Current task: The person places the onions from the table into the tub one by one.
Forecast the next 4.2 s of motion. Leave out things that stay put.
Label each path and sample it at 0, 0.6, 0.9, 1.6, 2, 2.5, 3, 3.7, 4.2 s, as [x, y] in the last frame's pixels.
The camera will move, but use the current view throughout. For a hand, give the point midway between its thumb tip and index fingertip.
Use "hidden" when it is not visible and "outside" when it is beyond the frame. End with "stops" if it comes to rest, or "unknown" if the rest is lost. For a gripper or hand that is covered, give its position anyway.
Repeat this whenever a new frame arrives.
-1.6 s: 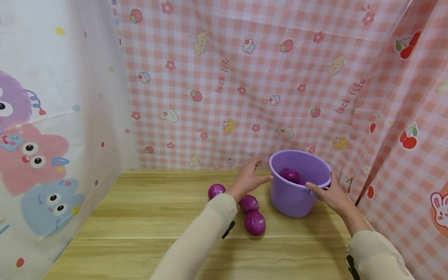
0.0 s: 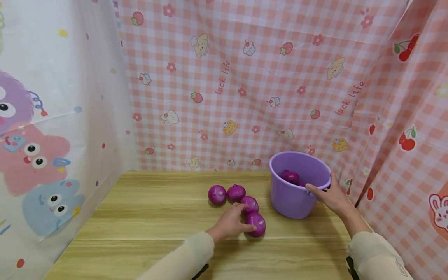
purple onion: [255, 225] [255, 225] [255, 225] [255, 225] [254, 222] [254, 211] [261, 187] [288, 164] hidden
left hand: [250, 212] [251, 217] [252, 218] [252, 218] [251, 215] [252, 205] [259, 183] [284, 161] [274, 162]

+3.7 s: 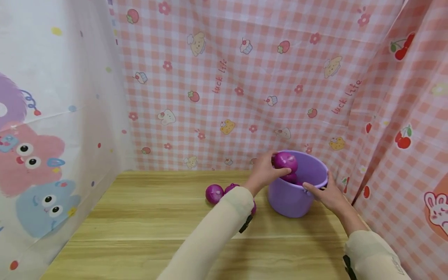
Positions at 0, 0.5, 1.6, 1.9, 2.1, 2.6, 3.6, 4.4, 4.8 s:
purple onion: [253, 208] [253, 208] [253, 208] [253, 208] [247, 206] [246, 205] [247, 205] [245, 202] [246, 197]
left hand: [281, 160] [271, 161] [245, 193] [244, 197] [243, 198] [243, 201] [244, 200] [243, 198] [244, 193]

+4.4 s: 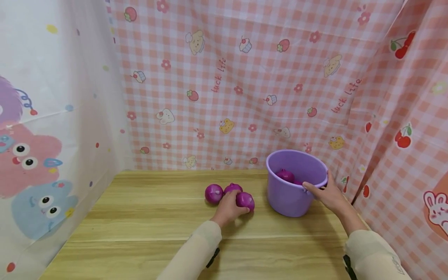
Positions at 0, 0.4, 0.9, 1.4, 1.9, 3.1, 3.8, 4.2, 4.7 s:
purple onion: [245, 202] [245, 197] [244, 188] [249, 175] [261, 165] [300, 182] stops
left hand: [243, 198] [244, 193] [243, 184] [247, 172] [258, 162] [265, 162] [234, 167] [221, 176] [217, 186]

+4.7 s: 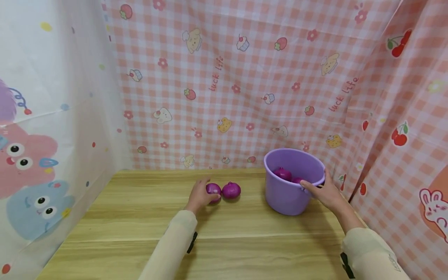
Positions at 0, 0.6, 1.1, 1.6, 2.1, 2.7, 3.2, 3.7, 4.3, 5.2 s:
purple onion: [213, 193] [213, 192] [211, 189] [214, 178] [226, 166] [246, 160] [265, 156] [283, 160] [297, 180] [297, 180]
left hand: [215, 185] [212, 188] [210, 187] [213, 175] [225, 165] [244, 157] [262, 155] [279, 157] [266, 156] [232, 170]

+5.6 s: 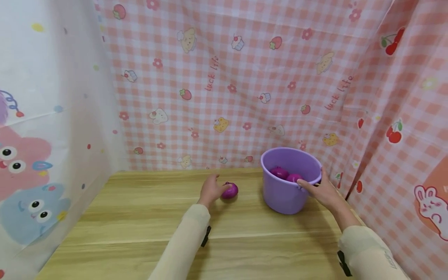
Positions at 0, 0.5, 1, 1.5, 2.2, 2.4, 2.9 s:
purple onion: [230, 191] [230, 190] [229, 189] [227, 183] [237, 161] [242, 158] [256, 155]
left hand: [224, 178] [225, 183] [228, 186] [225, 181] [235, 160] [240, 156] [253, 153]

